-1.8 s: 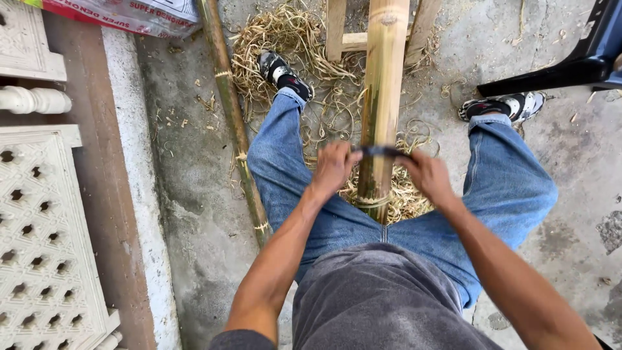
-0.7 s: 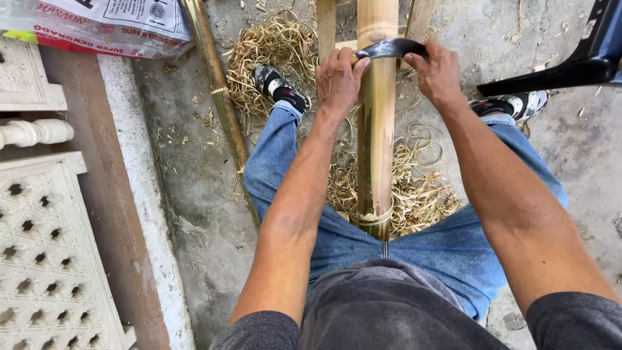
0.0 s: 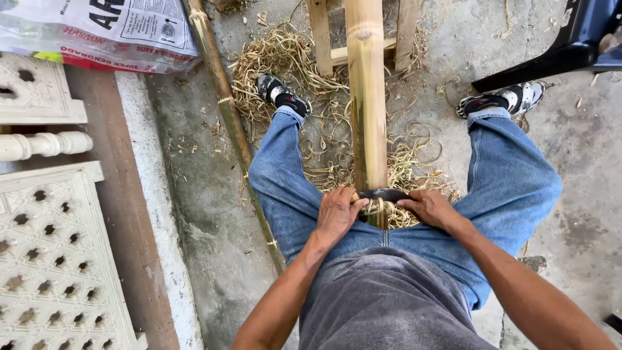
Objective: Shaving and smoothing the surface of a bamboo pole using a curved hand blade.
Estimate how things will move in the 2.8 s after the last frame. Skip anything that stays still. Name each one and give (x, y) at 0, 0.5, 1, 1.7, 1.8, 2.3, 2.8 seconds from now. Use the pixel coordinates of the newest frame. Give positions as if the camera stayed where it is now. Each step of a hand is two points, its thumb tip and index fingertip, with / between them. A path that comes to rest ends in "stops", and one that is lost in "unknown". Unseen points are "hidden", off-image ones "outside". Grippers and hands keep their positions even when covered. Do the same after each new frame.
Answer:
curved hand blade with wooden handle: (381, 194) (378, 96) (380, 193) (378, 158) (380, 195) (375, 142) (371, 140)
left hand: (366, 199)/(352, 197) (360, 106)/(349, 108) (362, 196)/(354, 193) (359, 170)/(349, 173) (356, 198)/(346, 196) (354, 152)/(346, 152) (349, 149)/(341, 145)
right hand: (399, 203)/(406, 203) (395, 100)/(405, 100) (397, 199)/(404, 200) (398, 163)/(408, 165) (398, 202)/(409, 199) (396, 144)/(406, 149) (396, 149)/(406, 156)

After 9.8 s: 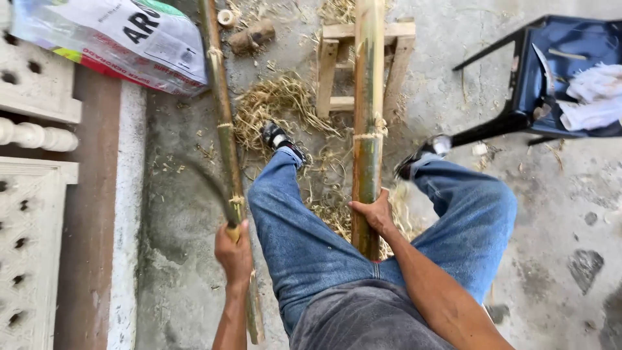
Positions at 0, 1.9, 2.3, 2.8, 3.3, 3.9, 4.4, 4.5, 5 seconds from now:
curved hand blade with wooden handle: (218, 192) hidden (365, 59) (363, 136) (361, 174) (362, 163) (357, 153) (356, 170) (357, 166)
thick, partly shaved bamboo pole: (368, 117) (350, 115) stops
left hand: (248, 225)/(241, 227) (349, 28)/(338, 31) (350, 67)/(338, 70) (353, 135)/(340, 138) (350, 170)/(339, 175) (349, 165)/(338, 170) (345, 157)/(332, 162) (344, 172)/(332, 176) (342, 170)/(331, 173)
right hand: (351, 205)/(379, 192) (378, 27)/(387, 29) (376, 62)/(386, 69) (380, 137)/(392, 145) (381, 174)/(386, 178) (376, 169)/(379, 172) (372, 155)/(381, 160) (372, 168)/(378, 173) (370, 168)/(383, 174)

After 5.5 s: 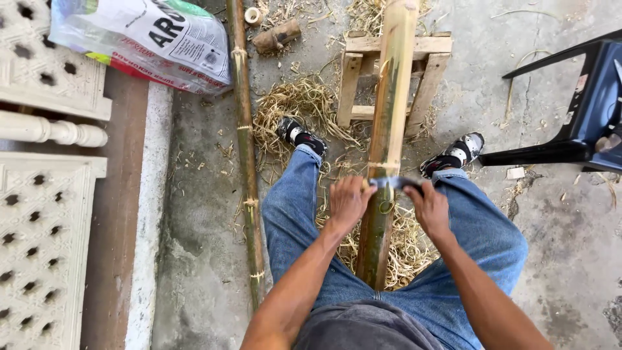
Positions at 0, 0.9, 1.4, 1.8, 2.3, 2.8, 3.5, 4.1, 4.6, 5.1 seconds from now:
curved hand blade with wooden handle: (390, 183) (389, 203) (382, 149) (389, 111) (397, 63) (390, 131) (376, 224) (387, 148) (396, 85) (390, 152)
left hand: (374, 187)/(362, 190) (373, 213)/(361, 204) (365, 151)/(357, 151) (384, 54)/(378, 54) (380, 68)/(372, 68) (374, 134)/(362, 132) (360, 223)/(349, 222) unknown
right hand: (408, 189)/(416, 194) (409, 206)/(421, 214) (399, 152)/(409, 155) unknown

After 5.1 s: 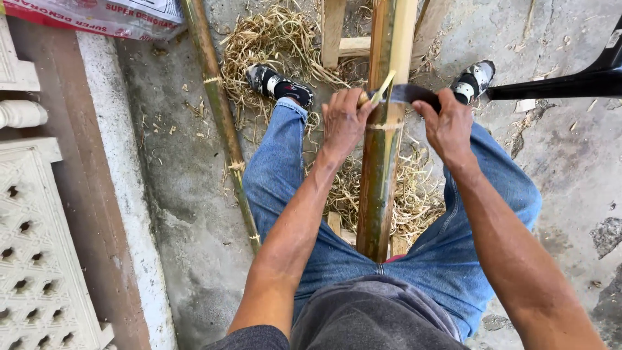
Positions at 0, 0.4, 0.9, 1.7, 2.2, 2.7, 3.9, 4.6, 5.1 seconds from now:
curved hand blade with wooden handle: (398, 93) (392, 135) (394, 118) (398, 120) (389, 179) (389, 177) outside (392, 108) (371, 180)
left hand: (375, 101)/(363, 104) (376, 147)/(362, 144) (374, 133)/(362, 135) (379, 133)/(365, 128) (372, 181)/(360, 179) (369, 183)/(357, 178) outside (366, 113)/(357, 111) (352, 177)/(343, 180)
right hand: (415, 101)/(433, 109) (413, 147)/(429, 154) (410, 129)/(419, 129) (413, 130)/(427, 130) (409, 184)/(412, 185) (407, 184)/(415, 188) outside (401, 112)/(424, 118) (389, 185)/(403, 188)

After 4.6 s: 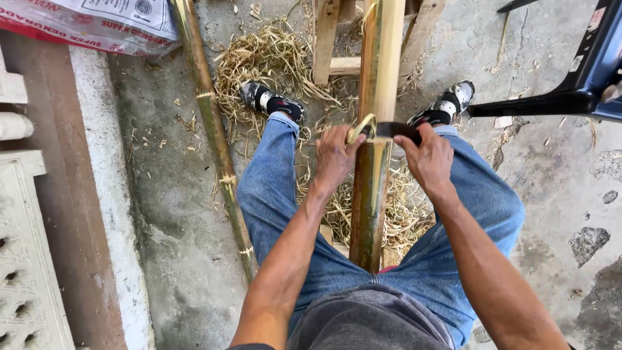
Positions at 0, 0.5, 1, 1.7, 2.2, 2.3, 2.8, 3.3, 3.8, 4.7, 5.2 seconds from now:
curved hand blade with wooden handle: (386, 129) (367, 197) (382, 134) (388, 143) (378, 170) (382, 145) (377, 207) (264, 133) (295, 78) outside (399, 5)
left hand: (362, 134)/(352, 131) (349, 195)/(340, 198) (365, 142)/(354, 144) (373, 151)/(359, 146) (362, 172)/(351, 171) (365, 154)/(351, 151) (344, 215)/(335, 217) (272, 173)/(286, 175) (287, 124)/(300, 130) outside (379, 13)/(360, 19)
right hand: (395, 134)/(416, 139) (385, 202)/(397, 205) (396, 142)/(413, 143) (403, 148)/(417, 151) (395, 176)/(402, 176) (397, 155)/(411, 158) (431, 206)/(419, 215) (357, 172)/(390, 170) (361, 178)/(379, 165) outside (417, 15)/(426, 21)

